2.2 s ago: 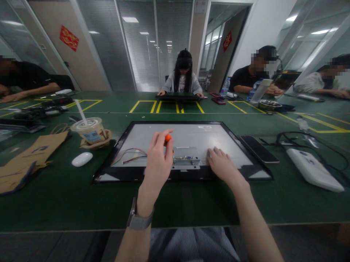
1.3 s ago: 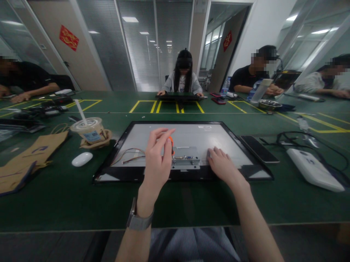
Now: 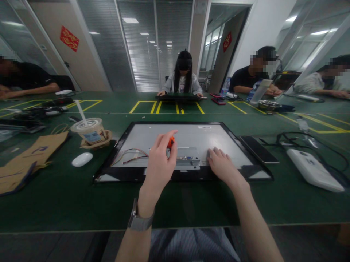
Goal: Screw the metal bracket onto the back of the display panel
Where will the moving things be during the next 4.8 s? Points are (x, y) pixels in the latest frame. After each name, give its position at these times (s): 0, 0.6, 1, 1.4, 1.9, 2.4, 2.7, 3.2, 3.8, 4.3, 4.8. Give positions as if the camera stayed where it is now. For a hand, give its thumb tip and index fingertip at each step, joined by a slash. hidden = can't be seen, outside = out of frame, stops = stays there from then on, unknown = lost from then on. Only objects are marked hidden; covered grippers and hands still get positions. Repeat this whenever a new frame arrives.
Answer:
orange and black screwdriver: (170, 145) (171, 145) (172, 146) (172, 146) (172, 147) (172, 146) (173, 146) (173, 146) (173, 147) (173, 147) (172, 152)

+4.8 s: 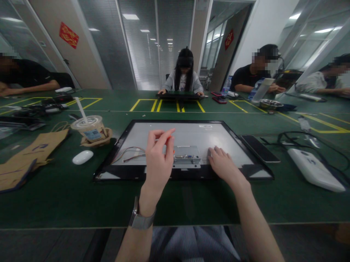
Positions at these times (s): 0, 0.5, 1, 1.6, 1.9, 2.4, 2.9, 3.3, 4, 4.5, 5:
orange and black screwdriver: (173, 151) (172, 143) (172, 142) (171, 143) (173, 144) (172, 143) (170, 143) (170, 143) (170, 142) (172, 142) (175, 145)
left hand: (171, 138)/(176, 129) (173, 138)/(177, 132) (174, 139)/(177, 131) (175, 139)/(179, 133) (170, 138)/(177, 131) (172, 139)/(178, 132) (172, 139)/(177, 132) (169, 138)/(177, 130) (168, 138)/(173, 130) (172, 138)/(178, 132) (174, 140)/(181, 134)

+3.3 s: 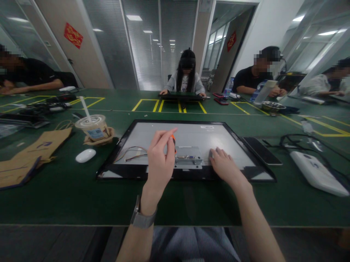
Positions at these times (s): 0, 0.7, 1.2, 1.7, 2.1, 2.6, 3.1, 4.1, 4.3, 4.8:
left hand: (172, 138)/(180, 130) (171, 138)/(176, 130) (174, 139)/(181, 132) (177, 140)/(184, 135) (180, 140)/(184, 135) (178, 140)/(182, 133) (175, 139)/(181, 132) (177, 140)/(182, 133) stops

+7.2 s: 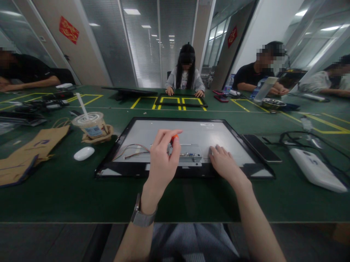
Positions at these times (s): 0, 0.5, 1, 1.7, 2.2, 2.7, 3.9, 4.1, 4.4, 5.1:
left hand: (176, 138)/(184, 133) (176, 138)/(185, 133) (176, 139)/(183, 133) (174, 140)/(179, 130) (172, 142)/(180, 131) (173, 142)/(180, 130) (174, 139)/(178, 127) (177, 138)/(181, 131) stops

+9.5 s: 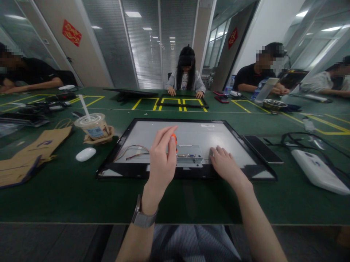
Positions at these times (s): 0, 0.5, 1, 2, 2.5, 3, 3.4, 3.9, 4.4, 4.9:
left hand: (173, 138)/(180, 128) (174, 138)/(181, 131) (180, 140)/(183, 133) (176, 139)/(181, 128) (180, 141)/(184, 130) (179, 141)/(183, 130) (177, 139)/(182, 130) (179, 142)/(183, 129) (182, 144)/(186, 130) (184, 145)/(186, 129)

